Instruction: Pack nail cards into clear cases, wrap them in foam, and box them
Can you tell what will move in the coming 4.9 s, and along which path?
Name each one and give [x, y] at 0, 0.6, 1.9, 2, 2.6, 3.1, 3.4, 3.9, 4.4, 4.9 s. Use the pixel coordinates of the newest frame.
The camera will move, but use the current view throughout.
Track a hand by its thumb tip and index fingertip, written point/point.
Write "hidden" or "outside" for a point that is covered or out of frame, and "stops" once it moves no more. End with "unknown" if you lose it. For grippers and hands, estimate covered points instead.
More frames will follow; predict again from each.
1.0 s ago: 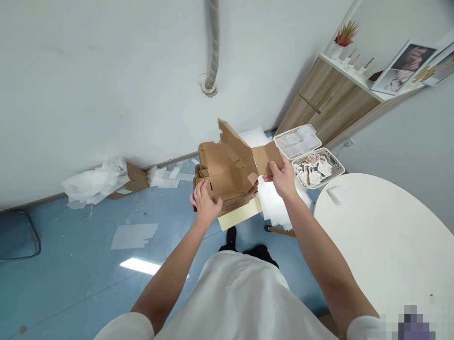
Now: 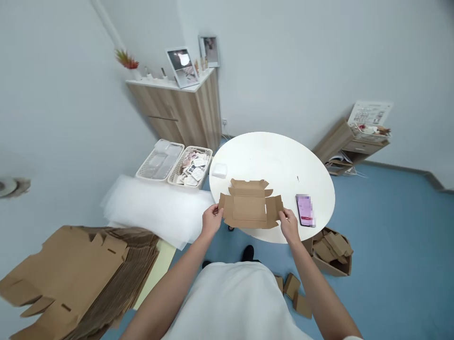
brown cardboard mailer box: [249, 205] [269, 198] [263, 192] [263, 192] [259, 192] stops
left hand: [223, 209]/[223, 206] [247, 200]/[242, 195] [249, 212]/[255, 215] [248, 212]/[255, 216] [248, 210]/[254, 213] [253, 211]/[259, 199] [253, 215]/[259, 191] [251, 214]/[254, 191] [235, 204]/[235, 195] [242, 200]/[243, 196]
right hand: [281, 211]/[277, 208] [290, 215]/[290, 206] [280, 198]/[280, 192] [280, 197]/[279, 190] [276, 193]/[271, 187] [280, 199]/[272, 197] [279, 200]/[272, 197] [263, 218]/[264, 194] stops

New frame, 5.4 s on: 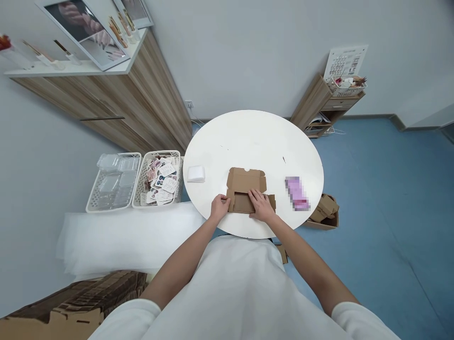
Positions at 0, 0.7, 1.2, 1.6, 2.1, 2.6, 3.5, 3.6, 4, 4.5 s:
brown cardboard mailer box: [245, 192] [245, 192] [245, 191] [245, 191] [249, 189] [250, 189] [250, 192] [251, 190] [255, 189] [257, 183]
left hand: [229, 200]/[227, 199] [228, 201]/[228, 202] [236, 211]/[228, 189] [234, 218]/[235, 189] [240, 219]/[237, 189] [245, 218]/[238, 190] [243, 212]/[235, 205] [243, 211]/[238, 204] [246, 208]/[242, 197] [245, 204]/[237, 195]
right hand: [250, 216]/[248, 192] [250, 220]/[249, 192] [253, 219]/[249, 192] [252, 220]/[250, 192] [271, 210]/[276, 190] [270, 202]/[269, 187] [269, 201]/[266, 193] [269, 201]/[267, 192] [272, 205]/[272, 196] [273, 202]/[280, 192]

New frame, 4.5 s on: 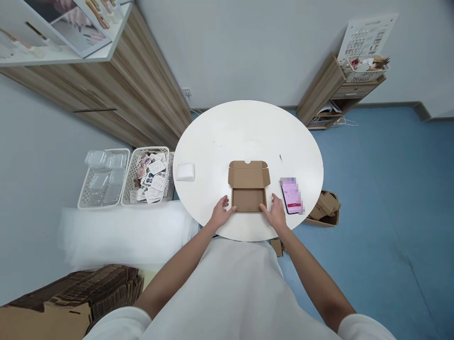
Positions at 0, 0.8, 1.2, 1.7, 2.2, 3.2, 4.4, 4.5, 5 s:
white foam-wrapped case: [186, 171] [185, 171] [188, 172] [198, 179] [241, 195] [248, 196] stops
left hand: [234, 206]/[227, 196] [180, 175]/[177, 170] [181, 175]/[181, 171] [191, 182]/[191, 179] [233, 198]/[232, 193] [243, 206]/[243, 197] [228, 178]/[228, 173] [228, 177]/[228, 172] [230, 184]/[230, 171]
right hand: [264, 205]/[272, 194] [188, 176]/[194, 168] [189, 172]/[193, 170] [203, 179]/[207, 180] [247, 203]/[250, 196] [258, 205]/[255, 202] [268, 175]/[267, 174] [269, 174]/[267, 172] [267, 182]/[265, 173]

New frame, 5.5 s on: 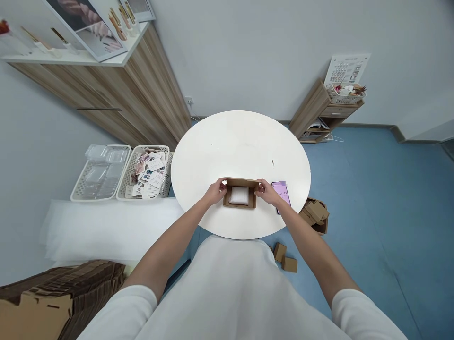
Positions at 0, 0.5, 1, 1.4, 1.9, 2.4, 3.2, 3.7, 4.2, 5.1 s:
brown cardboard mailer box: [240, 193] [241, 194] [242, 197] [242, 196] [242, 204] [238, 198] [237, 200] [237, 201] [240, 197] [238, 204]
left hand: [225, 190]/[227, 180] [220, 191]/[226, 188] [231, 207]/[227, 195] [230, 208]/[225, 195] [232, 211]/[230, 197] [225, 197]/[224, 190] [222, 201]/[225, 189] [225, 197]/[224, 195] [224, 204]/[225, 194] [230, 209]/[224, 202]
right hand: [257, 193]/[255, 185] [264, 199]/[255, 186] [262, 212]/[257, 197] [256, 211]/[256, 196] [253, 212]/[258, 195] [255, 196]/[252, 194] [255, 205]/[252, 197] [255, 200]/[254, 197] [256, 203]/[255, 194] [250, 211]/[257, 204]

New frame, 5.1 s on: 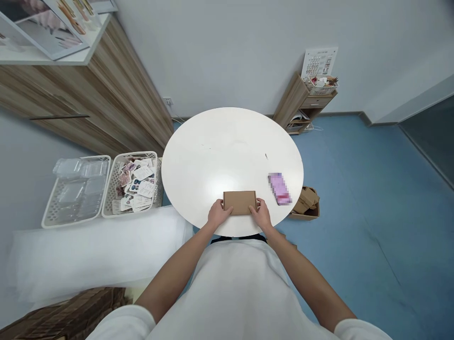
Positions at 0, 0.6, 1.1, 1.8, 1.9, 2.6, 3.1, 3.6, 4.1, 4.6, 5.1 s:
brown cardboard mailer box: [239, 202] [240, 203] [274, 192] [369, 196] [365, 192] hidden hidden hidden hidden hidden hidden
left hand: [232, 208]/[225, 202] [227, 203]/[226, 201] [261, 193]/[257, 188] [360, 198]/[351, 187] [350, 201]/[342, 190] [264, 208]/[260, 196] [196, 235]/[192, 225] [175, 235]/[171, 230] [142, 198]/[138, 194] [147, 195]/[146, 189] [135, 198]/[129, 194]
right hand: [252, 207]/[258, 199] [258, 207]/[255, 198] [292, 204]/[292, 192] [368, 215]/[377, 214] [360, 217]/[367, 214] [301, 201]/[305, 191] [223, 218]/[217, 213] [197, 213]/[192, 211] [152, 187]/[146, 187] [153, 185]/[148, 184] [141, 185]/[141, 184]

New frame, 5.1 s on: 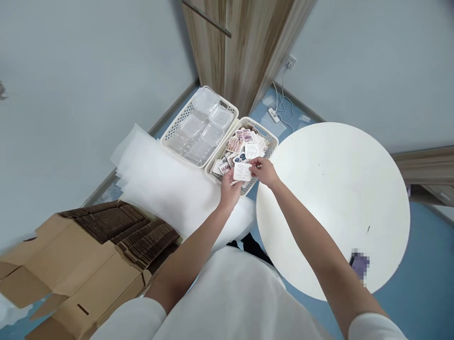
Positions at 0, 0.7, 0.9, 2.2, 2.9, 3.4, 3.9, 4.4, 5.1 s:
nail card with purple nails: [242, 172] [294, 219] [328, 253] [351, 281] [354, 283] [343, 276] [311, 245] [278, 196] [277, 187]
left hand: [243, 181]/[238, 169] [284, 216]/[279, 206] [321, 244]/[314, 231] [346, 280]/[343, 258] [343, 291]/[352, 267] [333, 284]/[340, 261] [300, 251]/[309, 232] [269, 201]/[276, 187] [267, 192]/[273, 177]
right hand: [251, 169]/[250, 165] [305, 222]/[303, 217] [338, 255]/[332, 245] [348, 293]/[356, 269] [346, 291]/[355, 271] [340, 285]/[346, 264] [310, 254]/[316, 236] [278, 206]/[285, 191] [276, 197]/[284, 184]

